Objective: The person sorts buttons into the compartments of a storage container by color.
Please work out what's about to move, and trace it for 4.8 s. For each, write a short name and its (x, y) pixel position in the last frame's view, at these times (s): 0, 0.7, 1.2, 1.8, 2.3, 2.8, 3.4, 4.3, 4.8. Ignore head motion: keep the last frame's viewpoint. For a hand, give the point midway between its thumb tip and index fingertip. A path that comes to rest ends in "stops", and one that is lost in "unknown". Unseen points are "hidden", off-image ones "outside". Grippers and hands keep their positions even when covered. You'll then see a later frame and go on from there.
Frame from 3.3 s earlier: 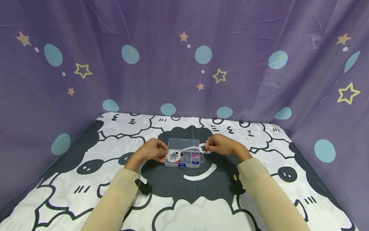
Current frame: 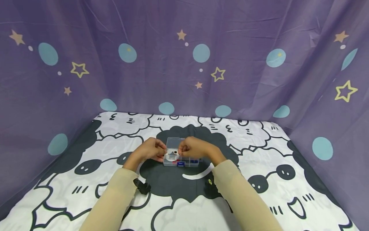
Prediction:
red button: (214, 159) (214, 159) (214, 159) (214, 159) (215, 158) (215, 158) (215, 156) (213, 153) (206, 152)
right hand: (177, 155) (190, 152) (202, 152) (213, 156) (212, 159) (212, 159) (213, 157) (210, 153) (204, 152)

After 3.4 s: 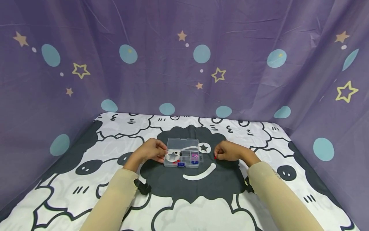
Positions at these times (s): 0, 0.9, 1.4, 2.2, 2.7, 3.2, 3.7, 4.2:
red button: (216, 157) (213, 153) (206, 152) (197, 152) (189, 154) (183, 157) (180, 158) hidden
right hand: (214, 158) (210, 153) (204, 152) (194, 153) (187, 154) (180, 156) stops

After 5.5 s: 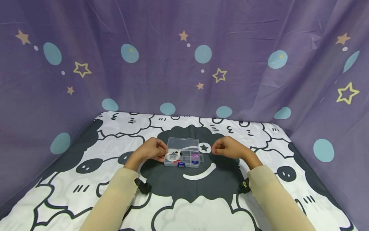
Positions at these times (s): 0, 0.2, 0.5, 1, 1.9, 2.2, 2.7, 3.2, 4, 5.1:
green button: (222, 158) (222, 158) (222, 158) (222, 158) (222, 157) (221, 155) (219, 153) (214, 151) (202, 151) (190, 156)
right hand: (208, 152) (212, 153) (217, 154) (219, 156) (219, 157) (218, 155) (216, 152) (210, 150) (199, 151) (188, 157)

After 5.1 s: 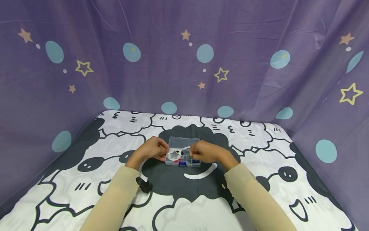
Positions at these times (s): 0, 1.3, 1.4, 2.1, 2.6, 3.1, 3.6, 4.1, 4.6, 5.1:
green button: (226, 159) (226, 159) (226, 159) (226, 159) (226, 159) (226, 159) (226, 157) (224, 155) (220, 153) (215, 151)
right hand: (189, 157) (198, 156) (200, 156) (214, 157) (222, 158) (223, 159) (224, 157) (221, 155) (217, 153) (213, 151)

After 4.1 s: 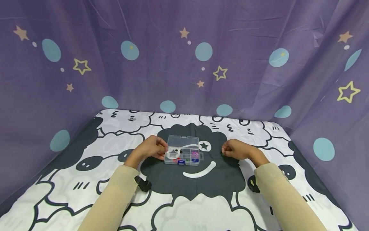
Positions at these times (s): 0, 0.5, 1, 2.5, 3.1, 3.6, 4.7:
green button: (223, 154) (219, 151) (214, 150) (197, 151) (191, 154) (188, 156) hidden
right hand: (220, 154) (216, 152) (212, 150) (193, 152) (188, 156) (185, 156) (199, 156)

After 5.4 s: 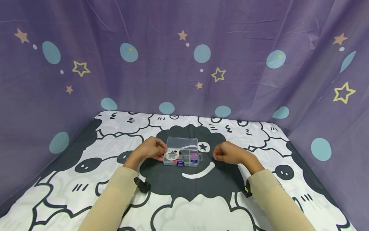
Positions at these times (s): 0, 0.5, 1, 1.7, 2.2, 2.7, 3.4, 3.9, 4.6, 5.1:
green button: hidden hidden (226, 162) (226, 161) (226, 160) (225, 159) (219, 155) (212, 154) (200, 153) (192, 156)
right hand: (211, 158) (219, 160) (223, 161) (223, 160) (224, 160) (223, 158) (217, 155) (209, 155) (197, 155) (189, 156)

